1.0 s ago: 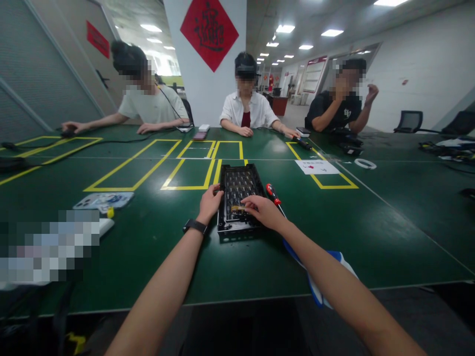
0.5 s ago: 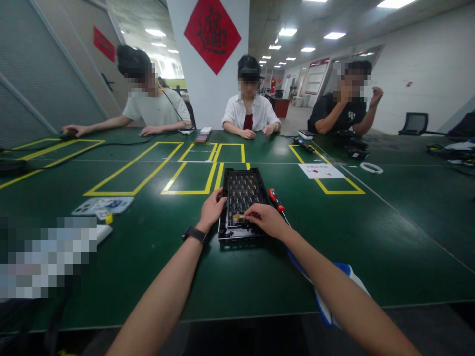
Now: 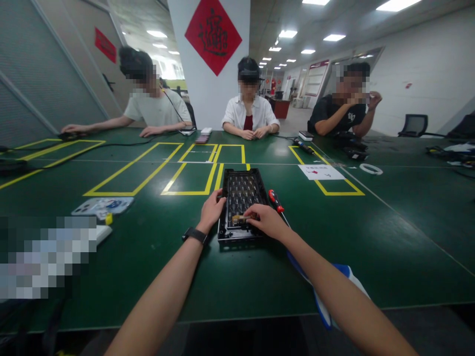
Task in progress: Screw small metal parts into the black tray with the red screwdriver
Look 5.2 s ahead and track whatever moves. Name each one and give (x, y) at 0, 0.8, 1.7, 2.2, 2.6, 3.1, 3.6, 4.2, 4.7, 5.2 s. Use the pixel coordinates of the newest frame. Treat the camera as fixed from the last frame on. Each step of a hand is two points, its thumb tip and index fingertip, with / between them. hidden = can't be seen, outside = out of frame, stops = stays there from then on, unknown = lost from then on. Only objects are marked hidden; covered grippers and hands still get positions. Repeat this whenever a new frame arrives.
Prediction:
small brass metal plate: (239, 218) (241, 214) (233, 234) (235, 232) (236, 232) (236, 234) (238, 230) stops
right hand: (249, 220)/(246, 217) (250, 219)/(246, 214) (240, 235)/(238, 234) (242, 232)/(241, 232) (242, 233)/(242, 232) (242, 233)/(241, 232) (244, 229)/(244, 229) stops

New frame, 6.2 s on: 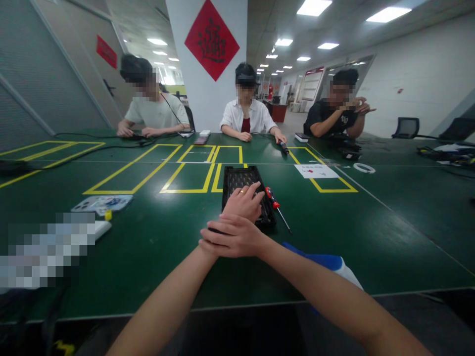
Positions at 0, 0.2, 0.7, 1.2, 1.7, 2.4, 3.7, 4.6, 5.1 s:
left hand: (259, 206)/(267, 195) (250, 201)/(254, 194) (227, 191)/(223, 183) (225, 192)/(224, 184) stops
right hand: (219, 243)/(201, 247) (223, 236)/(207, 230) (240, 222)/(239, 221) (240, 222)/(238, 220) (240, 221)/(239, 221) stops

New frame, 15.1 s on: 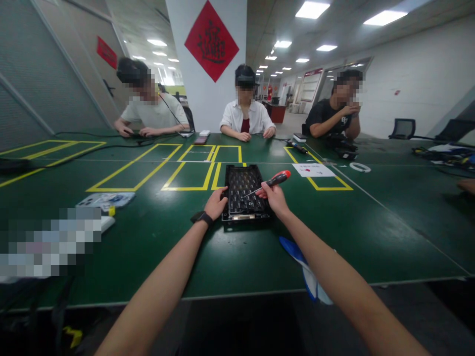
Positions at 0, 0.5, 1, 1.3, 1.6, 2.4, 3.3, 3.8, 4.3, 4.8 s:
left hand: (226, 198)/(228, 188) (226, 198)/(229, 188) (229, 199)/(231, 195) (230, 198)/(233, 198) (229, 199)/(232, 200) (234, 204)/(232, 204) (233, 204)/(232, 204) (232, 206)/(233, 205) (231, 206)/(235, 204) (227, 199)/(234, 201)

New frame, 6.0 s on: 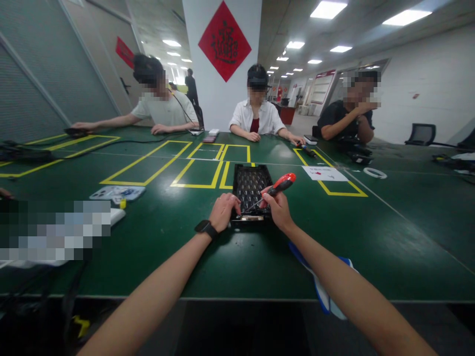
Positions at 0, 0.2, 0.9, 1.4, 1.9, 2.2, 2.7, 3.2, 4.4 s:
left hand: (233, 197)/(240, 214) (233, 197)/(240, 214) (233, 197)/(240, 215) (244, 205)/(242, 208) (246, 208)/(245, 206) (247, 208)/(247, 206) (248, 209)/(249, 206) (244, 208)/(245, 209) (249, 213)/(248, 210)

